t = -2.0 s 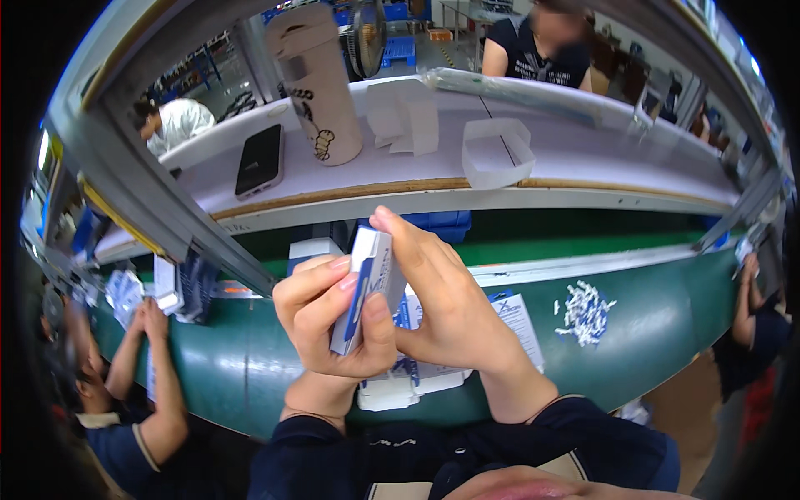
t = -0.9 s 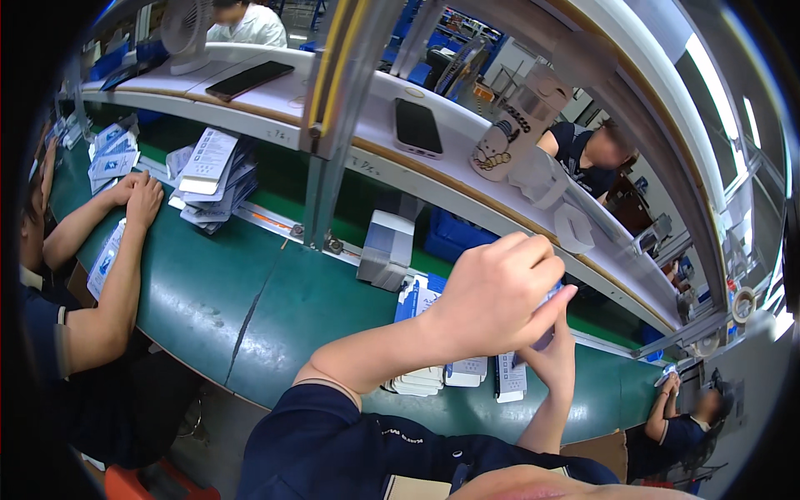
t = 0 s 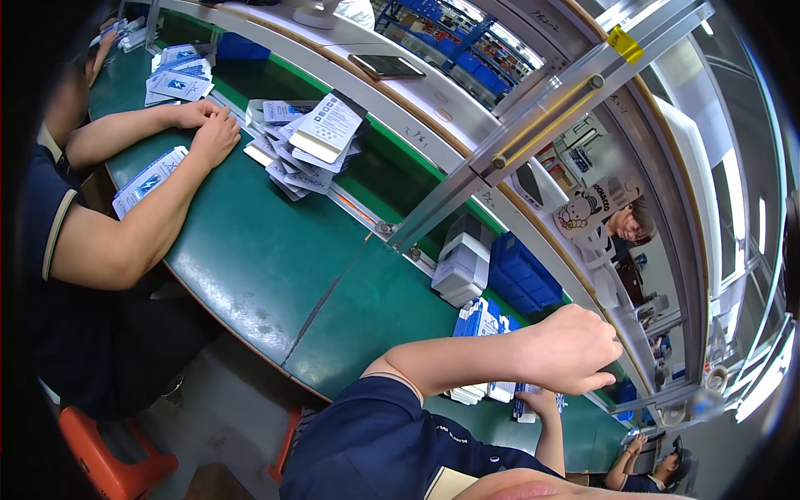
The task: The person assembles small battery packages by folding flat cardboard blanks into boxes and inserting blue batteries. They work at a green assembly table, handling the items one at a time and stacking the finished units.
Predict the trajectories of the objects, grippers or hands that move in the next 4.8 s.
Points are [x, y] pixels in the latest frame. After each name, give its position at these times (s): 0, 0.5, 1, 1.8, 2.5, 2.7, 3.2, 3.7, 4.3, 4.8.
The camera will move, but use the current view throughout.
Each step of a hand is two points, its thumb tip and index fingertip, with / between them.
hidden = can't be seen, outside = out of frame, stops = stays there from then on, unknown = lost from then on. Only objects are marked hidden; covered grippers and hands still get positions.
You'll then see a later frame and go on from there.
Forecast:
blue and white Axtron cardboard box: [525, 407] [524, 412] hidden hidden [532, 388] stops
blue and white Axtron cardboard box: [502, 389] [502, 389] [502, 389] [515, 385] [567, 324] [601, 330] [614, 322] [623, 283] [625, 293] [628, 299]
left hand: [601, 380]/[590, 357] [554, 404]/[567, 382] [558, 394]/[565, 370] [568, 399]/[591, 373] [604, 325]/[622, 276] [633, 340]/[661, 290] [650, 328]/[643, 296] [614, 304]/[607, 305] [588, 304]/[592, 295] [586, 300]/[591, 288]
right hand: [518, 394]/[526, 375] [517, 385]/[524, 369] [512, 378]/[519, 364] [536, 368]/[543, 357] [604, 337]/[606, 311] [637, 365]/[633, 324] [630, 384]/[652, 347] [590, 323]/[645, 298] [586, 321]/[621, 297] [569, 328]/[610, 290]

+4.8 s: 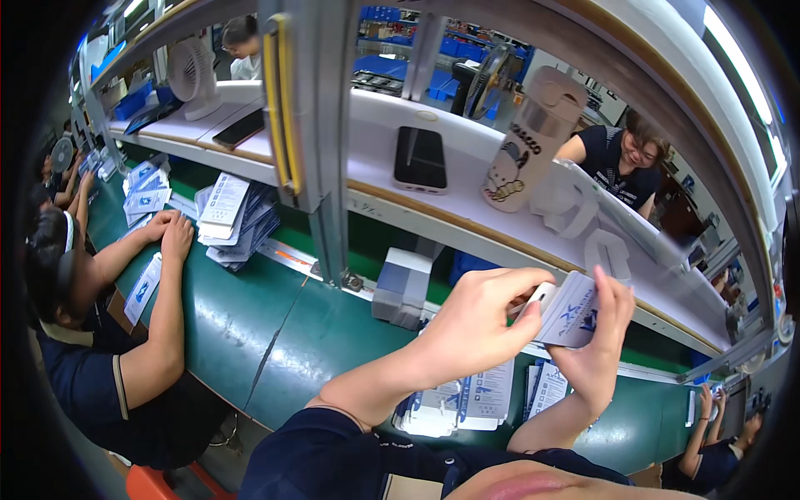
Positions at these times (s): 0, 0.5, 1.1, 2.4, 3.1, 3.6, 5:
blue and white Axtron cardboard box: [572, 312] [562, 323] [561, 315] [543, 367] [551, 377] [566, 357] [562, 346]
left hand: [538, 307]/[547, 283] [531, 334]/[546, 309] [519, 329]/[535, 313] [553, 342]/[555, 306] [556, 390]/[549, 353] [555, 370]/[528, 341] [566, 363]/[538, 333]
right hand: [550, 336]/[594, 272] [560, 328]/[569, 289] [566, 329]/[566, 287] [547, 378]/[577, 325] [575, 412]/[566, 360] [600, 411]/[596, 353] [576, 364]/[607, 321]

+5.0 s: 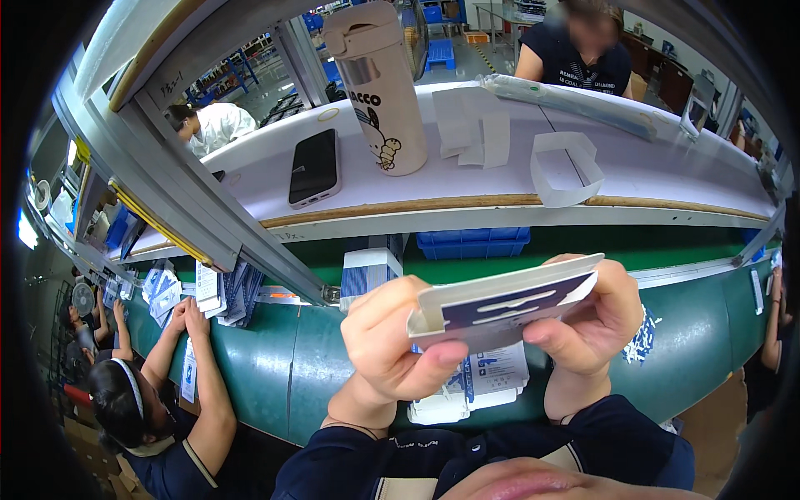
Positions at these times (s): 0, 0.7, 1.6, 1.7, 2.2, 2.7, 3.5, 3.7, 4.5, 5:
blue and white Axtron cardboard box: [500, 312] [468, 283] [476, 285] [475, 278] [465, 284] [465, 286] [464, 261] [467, 259] [474, 273] [468, 267]
left hand: [477, 349]/[447, 311] [447, 264]/[435, 252] [465, 278]/[457, 266] [468, 285]/[453, 273] [459, 276]/[450, 258] [459, 272]/[451, 257] [466, 265]/[446, 249] [463, 267]/[442, 243] [473, 271]/[466, 246] [468, 281]/[461, 269]
right hand: [503, 343]/[542, 267] [497, 276]/[515, 239] [492, 279]/[481, 262] [493, 279]/[480, 265] [485, 269]/[472, 248] [482, 272]/[480, 237] [484, 266]/[474, 238] [486, 264]/[477, 238] [495, 273]/[488, 248] [490, 280]/[489, 265]

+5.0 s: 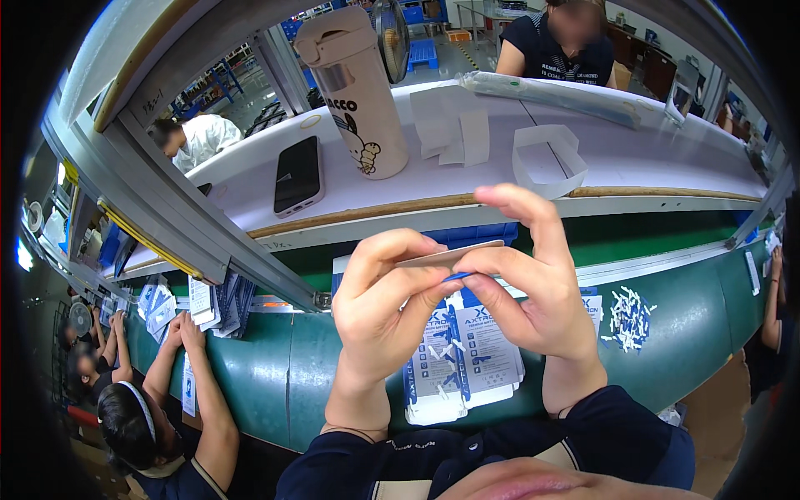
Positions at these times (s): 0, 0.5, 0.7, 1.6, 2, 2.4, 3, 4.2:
blue and white Axtron cardboard box: [452, 267] [466, 274] [465, 294] [460, 311] [459, 317] [454, 321] [457, 316] [459, 313]
left hand: [454, 281]/[445, 270] [464, 295]/[451, 274] [454, 284]/[448, 277] [465, 308]/[446, 302] [472, 307]/[449, 299] [462, 300]/[437, 298] [461, 292]/[438, 295] [463, 289]/[441, 283]
right hand: [475, 279]/[473, 264] [490, 277]/[493, 264] [479, 290]/[485, 275] [465, 323]/[469, 303] [461, 312]/[468, 300] [461, 311]/[460, 300] [457, 304]/[467, 300] [468, 302]/[466, 291]

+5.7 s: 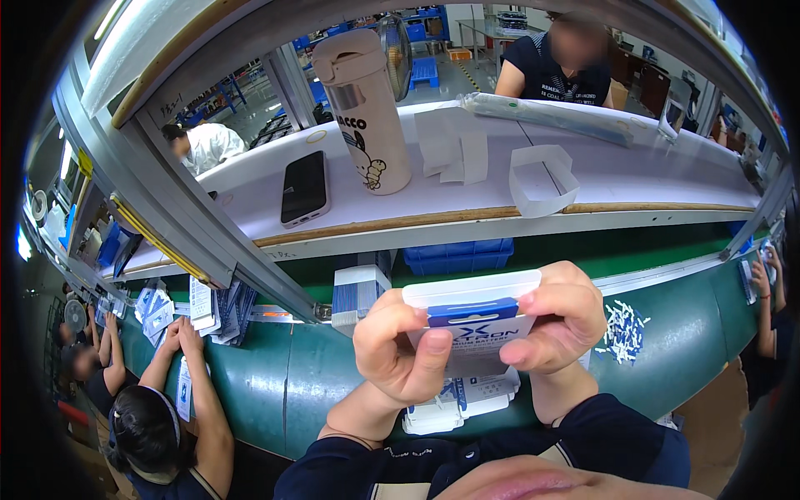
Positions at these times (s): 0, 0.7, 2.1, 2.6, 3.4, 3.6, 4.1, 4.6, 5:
blue and white Axtron cardboard box: [475, 327] [467, 342] [470, 345] [474, 351] [462, 353] [470, 353] [472, 359] stops
left hand: [445, 332]/[418, 316] [412, 335]/[401, 314] [492, 354]/[431, 350] [509, 372]/[442, 350] [483, 322]/[451, 321] [480, 324]/[465, 309] [492, 355]/[467, 340] [495, 359]/[471, 343] [493, 361]/[469, 346]
right hand: [475, 367]/[520, 302] [496, 305]/[492, 291] [537, 330]/[527, 301] [532, 315]/[533, 300] [489, 324]/[524, 308] [485, 316]/[496, 300] [480, 341]/[495, 327] [483, 345]/[494, 332] [476, 349]/[488, 339]

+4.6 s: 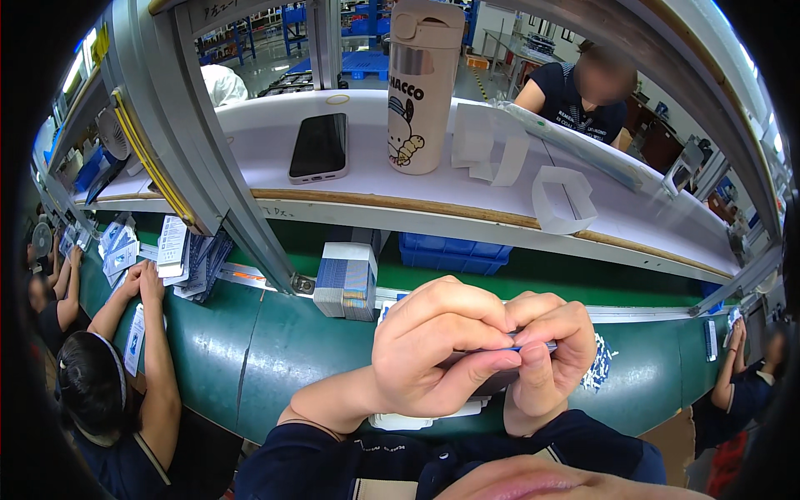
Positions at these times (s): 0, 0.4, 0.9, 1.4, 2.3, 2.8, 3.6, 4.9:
left hand: [518, 362]/[499, 342] [519, 364]/[497, 345] [512, 365]/[500, 342] [508, 356]/[486, 337] [509, 351]/[481, 338] [509, 352]/[485, 338] [511, 353]/[486, 340] [499, 366]/[494, 350]
right hand: [510, 347]/[520, 334] [503, 350]/[513, 341] [507, 360]/[508, 342] [502, 359]/[500, 339] [504, 354]/[503, 334] [504, 355]/[501, 335] [502, 352]/[502, 335] [499, 362]/[504, 349]

